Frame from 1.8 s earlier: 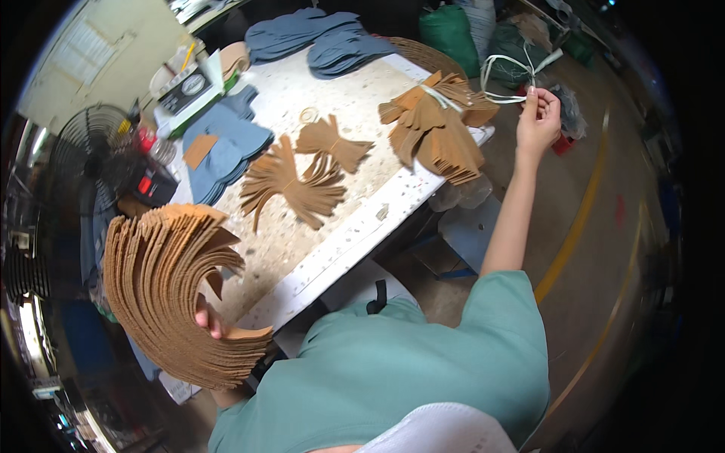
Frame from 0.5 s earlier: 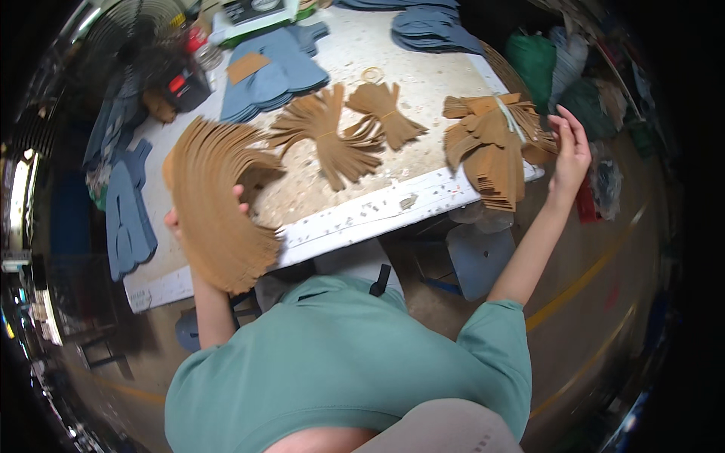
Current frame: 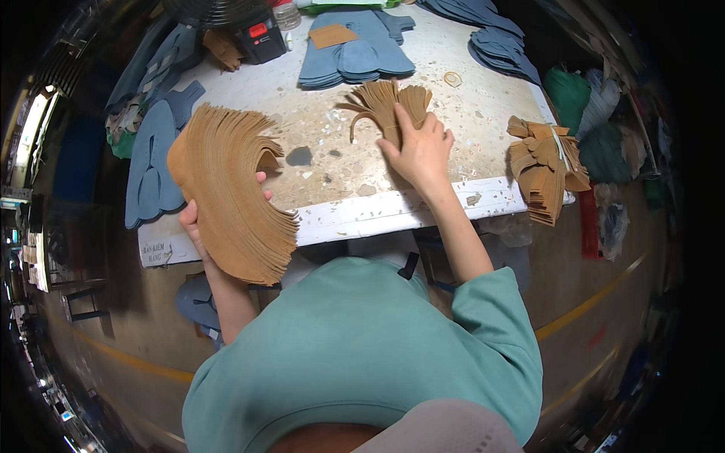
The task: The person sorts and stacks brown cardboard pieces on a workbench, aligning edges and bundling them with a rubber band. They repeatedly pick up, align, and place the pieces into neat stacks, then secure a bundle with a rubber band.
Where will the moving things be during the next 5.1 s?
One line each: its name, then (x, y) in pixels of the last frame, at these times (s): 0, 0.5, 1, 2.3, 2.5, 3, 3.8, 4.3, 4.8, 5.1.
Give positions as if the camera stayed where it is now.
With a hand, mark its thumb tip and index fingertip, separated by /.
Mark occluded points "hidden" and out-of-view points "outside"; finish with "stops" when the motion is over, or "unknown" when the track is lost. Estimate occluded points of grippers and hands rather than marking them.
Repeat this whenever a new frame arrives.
large stack of wide brown pieces: (224, 195) (242, 191) (285, 166) (273, 179) (274, 177) (275, 173) (203, 192) (212, 193) stops
stack of pointed brown strips: hidden hidden hidden (294, 165) (294, 163) (294, 154) (261, 87) (273, 115) (280, 117) (266, 112)
bundle of narrow brown strips: (383, 111) (477, 94) (467, 94) stops
small bundle of short brown strips: (416, 105) (500, 96) (492, 96) stops
left hand: (184, 200)/(234, 160) (202, 191)/(257, 161) (275, 158)/(278, 145) (284, 185)/(245, 158) (285, 185)/(246, 158) (294, 189)/(249, 157) (176, 211)/(211, 180) (181, 209)/(217, 176) stops
right hand: (381, 139)/(403, 106) (471, 101)/(491, 90) (318, 181)/(300, 148) (307, 196)/(307, 157) (307, 196)/(309, 157) (308, 190)/(308, 155) (264, 71)/(257, 73) (284, 107)/(288, 84) (258, 111)/(260, 63) (283, 138)/(271, 99)

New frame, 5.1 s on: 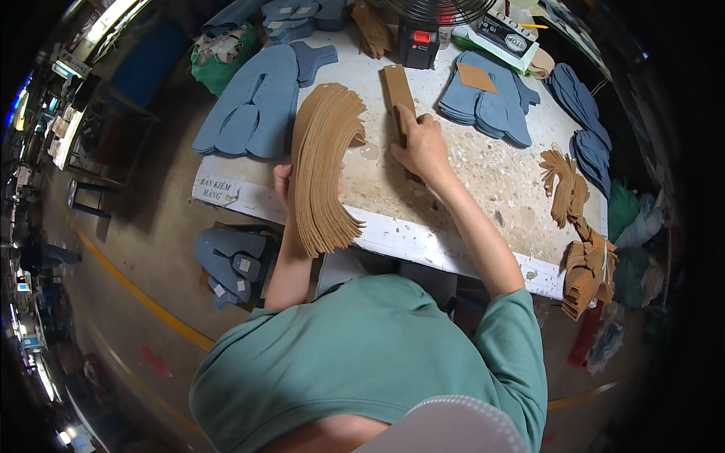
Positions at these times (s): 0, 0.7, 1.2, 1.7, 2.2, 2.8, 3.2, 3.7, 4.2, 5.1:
large stack of wide brown pieces: (317, 168) (323, 126) (332, 125) (344, 169) (247, 195) (251, 201) (254, 205) (272, 201) (428, 149) (434, 184)
stack of pointed brown strips: (402, 116) (390, 103) (390, 103) (390, 103) (390, 103) (390, 103) (390, 109) (368, 100) (371, 105) (371, 105)
stack of pointed brown strips: hidden hidden hidden (373, 150) (368, 105) (346, 105) stops
left hand: (280, 164)/(329, 152) (327, 141)/(308, 116) (339, 152)/(322, 121) (325, 162)/(325, 137) (214, 187)/(245, 171) (218, 192)/(250, 176) (219, 198)/(256, 183) (235, 191)/(277, 179) (423, 147)/(424, 143) (430, 189)/(423, 171)
right hand: (396, 145)/(403, 104) (350, 154)/(359, 106) (364, 176)/(366, 109) (382, 171)/(375, 129) (367, 60)/(346, 42) (340, 123)/(350, 99) (386, 92)/(396, 78) (369, 101)/(379, 90) (489, 172)/(490, 150) (439, 197)/(453, 171)

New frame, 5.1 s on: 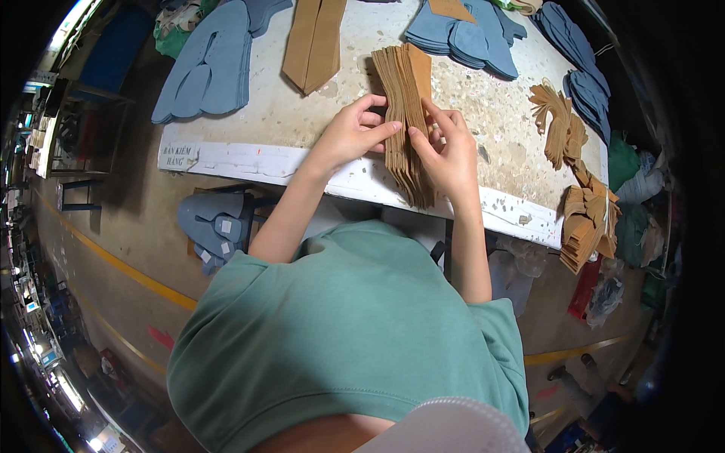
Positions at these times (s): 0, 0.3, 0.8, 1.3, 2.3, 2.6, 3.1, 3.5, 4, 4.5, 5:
large stack of wide brown pieces: (406, 119) (406, 116) (398, 115) (383, 117) (335, 144) (335, 144) (335, 144) (335, 144) (335, 144) (336, 131) (322, 54)
stack of pointed brown strips: (325, 43) (325, 43) (325, 43) (325, 43) (322, 39) (328, 38) (323, 30) (305, 48) (292, 58) stops
stack of pointed brown strips: (300, 42) (300, 42) (300, 42) (300, 42) (299, 39) (304, 38) (298, 30) (282, 48) (269, 60) stops
stack of wide pointed brown pieces: hidden hidden (422, 117) (440, 127) (374, 146) (375, 146) (375, 146) (375, 146) (375, 146) (375, 132) (355, 58)
left hand: (400, 124)/(393, 105) (398, 122)/(391, 107) (398, 120)/(386, 105) (363, 120)/(356, 102) (299, 69)/(280, 48) (347, 29)/(305, 2) (344, 39)/(336, 7) (319, 45)/(319, 17) (299, 96)/(286, 84) (322, 187)/(323, 190) (310, 113)/(290, 87)
right hand: (411, 132)/(426, 103) (407, 134)/(424, 104) (415, 131)/(426, 98) (453, 135)/(454, 123) (402, 128)/(411, 104) (382, 140)/(397, 105) (387, 160)/(396, 119) (367, 185)/(375, 139) (382, 197)/(388, 151) (379, 197)/(373, 146) (358, 104)/(361, 57)

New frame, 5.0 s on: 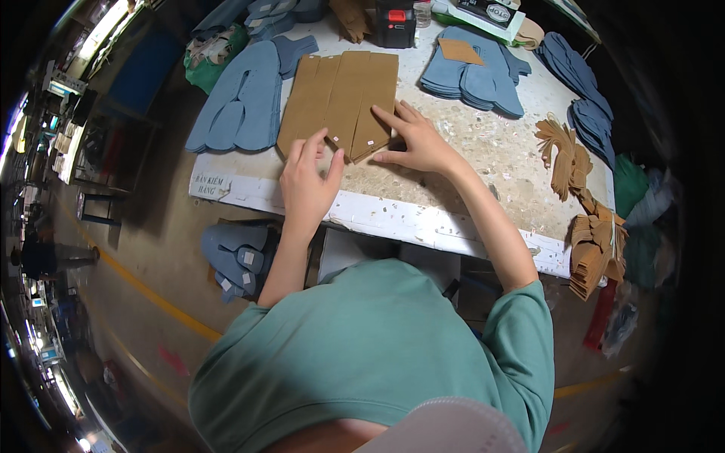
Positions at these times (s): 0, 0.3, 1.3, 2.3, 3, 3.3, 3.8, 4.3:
bundle of narrow brown strips: (562, 157) (562, 157) (563, 154) (452, 203) (449, 196) (441, 195) (427, 190) (402, 185)
thin rubber band: hidden hidden hidden (450, 201) (451, 194) (448, 187) (540, 196) hidden
left hand: (336, 155)/(318, 130) (308, 155)/(304, 135) (440, 250)/(447, 244) (429, 219)/(448, 179) (438, 209)/(443, 184) (435, 212)/(441, 186) (410, 201)/(413, 175) (395, 205)/(393, 165)
right hand: (379, 147)/(381, 103) (367, 139)/(374, 100) (552, 152)/(571, 155) (467, 221)/(470, 189) (455, 194)/(462, 193) (448, 188)/(450, 186) (537, 192)/(540, 193) (415, 211)/(417, 158)

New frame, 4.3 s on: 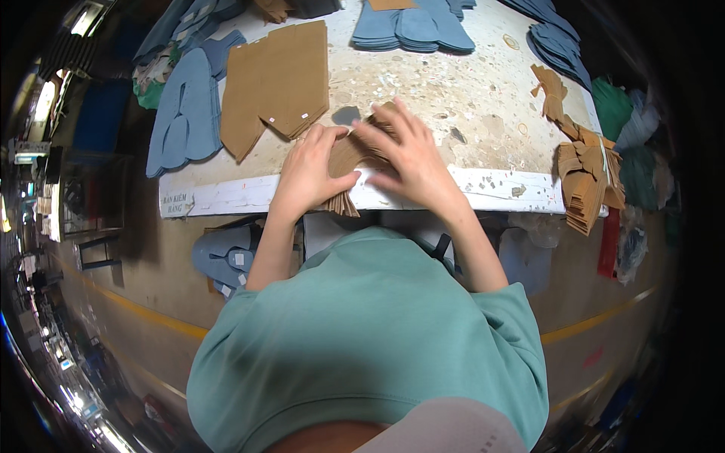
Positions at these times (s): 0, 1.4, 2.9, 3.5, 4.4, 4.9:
bundle of narrow brown strips: (351, 152) (347, 167) (348, 157) (349, 161) (333, 105) (352, 89)
left hand: (354, 174)/(343, 133) (338, 147)/(321, 139) (336, 117)/(334, 99) (354, 133)/(352, 106) (359, 102)/(359, 71) (354, 114)/(372, 109)
right hand: (378, 175)/(361, 120) (352, 144)/(359, 127) (351, 125)/(350, 107) (352, 127)/(348, 101) (319, 63)/(315, 28) (338, 35)/(346, 35)

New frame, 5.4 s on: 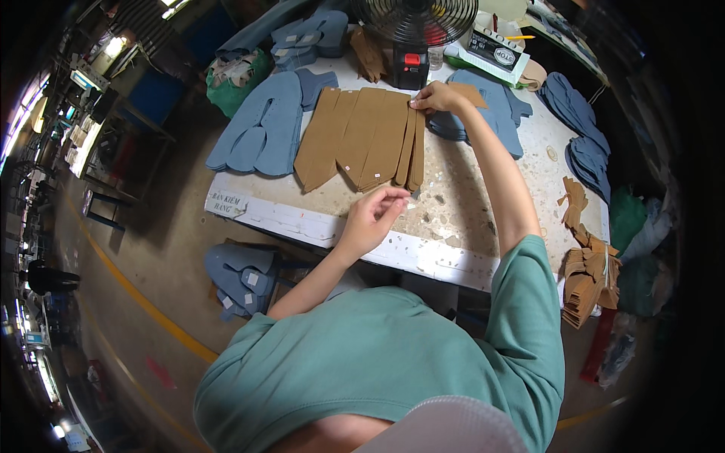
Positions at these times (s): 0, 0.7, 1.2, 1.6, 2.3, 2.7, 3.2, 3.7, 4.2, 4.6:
single pointed brown piece: hidden hidden hidden hidden (386, 143) (386, 143) (389, 196) (483, 258) (491, 248) (517, 211)
left hand: (400, 202)/(405, 194) (396, 188)/(394, 171) (306, 146)/(299, 141) (365, 172)/(355, 161) (365, 164)/(359, 156) (369, 178)/(359, 158) (364, 244)/(367, 230) (354, 186)/(356, 171) (348, 179)/(354, 169) (347, 177)/(352, 169)
right hand: (408, 106)/(414, 105) (409, 164)/(423, 172) (454, 197)/(455, 207) (441, 215)/(445, 219) (421, 212)/(415, 210) (391, 221)/(388, 216) (391, 210)/(396, 179) (490, 261)/(489, 216) (504, 253)/(498, 217) (520, 214)/(527, 186)

